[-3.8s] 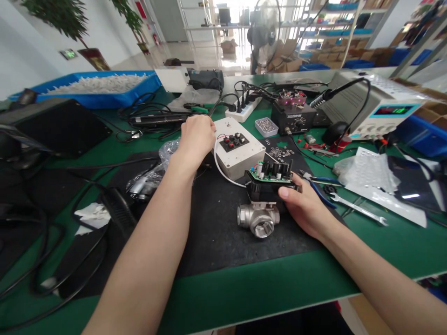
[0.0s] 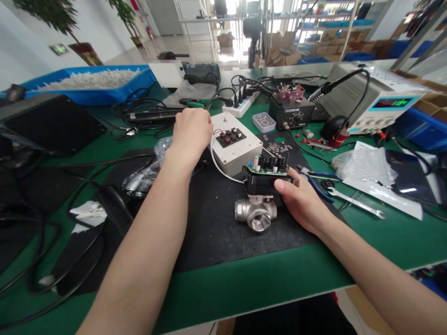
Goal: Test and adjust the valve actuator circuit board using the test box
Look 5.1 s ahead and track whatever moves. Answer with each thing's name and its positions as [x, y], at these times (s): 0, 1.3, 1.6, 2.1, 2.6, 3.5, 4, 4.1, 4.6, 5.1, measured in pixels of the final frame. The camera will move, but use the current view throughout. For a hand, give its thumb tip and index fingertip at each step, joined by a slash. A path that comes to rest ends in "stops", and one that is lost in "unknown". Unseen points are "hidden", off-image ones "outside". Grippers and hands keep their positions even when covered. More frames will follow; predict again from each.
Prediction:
left hand: [210, 122]/[212, 126] [224, 119]/[210, 124] [226, 118]/[209, 124] [224, 119]/[211, 123] [222, 120]/[211, 123] [222, 120]/[212, 124] [220, 122]/[213, 124] [220, 123]/[214, 125] [215, 123]/[214, 126] [213, 127]/[210, 125]
right hand: [273, 182]/[273, 167] [273, 182]/[273, 167] [271, 182]/[271, 167] [272, 182]/[271, 167] [273, 181]/[269, 167] [267, 176]/[269, 165] [265, 172]/[268, 168] [263, 170]/[268, 167] [267, 173]/[269, 168] [250, 189]/[272, 162]

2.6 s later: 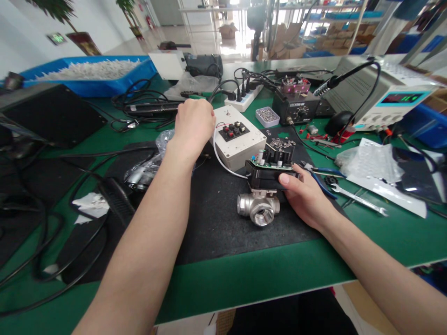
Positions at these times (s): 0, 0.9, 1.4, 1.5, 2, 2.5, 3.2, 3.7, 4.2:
valve actuator with green circuit board and steel valve: [265, 184] [263, 184] [259, 181] [259, 181] [260, 183] [258, 186] [227, 181] [255, 194] [254, 194]
left hand: [225, 112]/[213, 116] [225, 113]/[215, 117] [222, 115]/[216, 118] [223, 116]/[217, 118] [218, 116]/[216, 119] [215, 120]/[212, 119] [214, 125]/[212, 120] [222, 107]/[218, 99] [241, 210]/[239, 160]
right hand: [278, 175]/[273, 162] [272, 170]/[273, 160] [270, 166]/[271, 162] [268, 164]/[272, 162] [271, 167]/[272, 162] [254, 182]/[276, 156] [191, 227]/[230, 159] [252, 228]/[265, 166] [256, 222]/[257, 167]

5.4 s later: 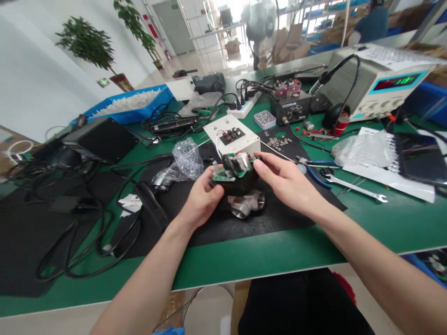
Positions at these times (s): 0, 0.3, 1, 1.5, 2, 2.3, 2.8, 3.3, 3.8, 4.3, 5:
valve actuator with green circuit board and steel valve: [239, 182] [251, 191] [249, 187] [248, 189] [250, 190] [249, 192] [238, 187] [235, 188] stops
left hand: [226, 187]/[228, 166] [268, 217]/[241, 175] [260, 217]/[238, 172] [256, 224]/[239, 173] [206, 179]/[210, 156] [221, 184]/[226, 171] [223, 186]/[238, 172] [228, 184]/[236, 174] [228, 182]/[237, 178] stops
right hand: [252, 162]/[247, 155] [260, 158]/[246, 153] [275, 165]/[253, 155] [243, 218]/[256, 157] [240, 218]/[255, 159] [242, 216]/[258, 158] [236, 198]/[243, 167] [244, 189]/[237, 175] [247, 187]/[242, 175] [247, 186]/[237, 177] [247, 187]/[237, 180]

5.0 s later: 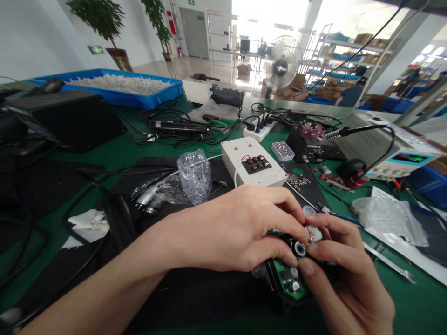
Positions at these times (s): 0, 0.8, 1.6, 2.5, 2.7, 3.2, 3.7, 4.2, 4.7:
valve actuator with green circuit board and steel valve: [293, 264] [298, 258] [305, 235] [309, 224] [306, 225] [303, 220] [303, 220] [302, 220] [298, 216]
left hand: [300, 256]/[308, 254] [278, 213]/[292, 204] [239, 140]/[234, 146] [242, 142]/[236, 146] [240, 144]/[235, 146] stops
right hand: [304, 259]/[310, 258] [315, 299]/[332, 208] [309, 266]/[306, 187] [315, 213]/[307, 191] [314, 212]/[306, 190] [312, 207]/[306, 192] [312, 207]/[306, 193] [311, 205]/[305, 193] [308, 200]/[303, 194]

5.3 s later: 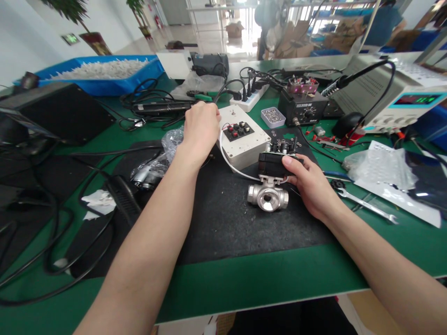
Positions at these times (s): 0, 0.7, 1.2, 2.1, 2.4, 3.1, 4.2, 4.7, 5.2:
valve actuator with green circuit board and steel valve: [275, 174] [274, 173] [275, 174] [274, 173] [275, 173] [275, 173] [274, 173] [275, 174] [275, 186]
right hand: [283, 156]/[283, 155] [282, 156]/[283, 155] [282, 156]/[283, 154] [283, 156]/[283, 155] [282, 156]/[283, 154] [282, 156]/[284, 154] [282, 156]/[283, 154] [284, 157]/[284, 155] [276, 187]/[289, 151]

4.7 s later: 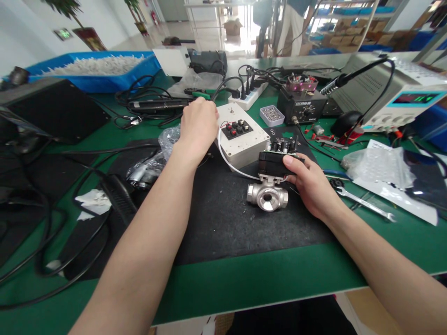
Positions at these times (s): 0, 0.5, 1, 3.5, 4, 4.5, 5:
valve actuator with green circuit board and steel valve: [274, 173] [274, 184] [279, 195] [279, 199] stops
right hand: [283, 156]/[283, 153] [276, 186]/[289, 149] [277, 221]/[298, 157] unknown

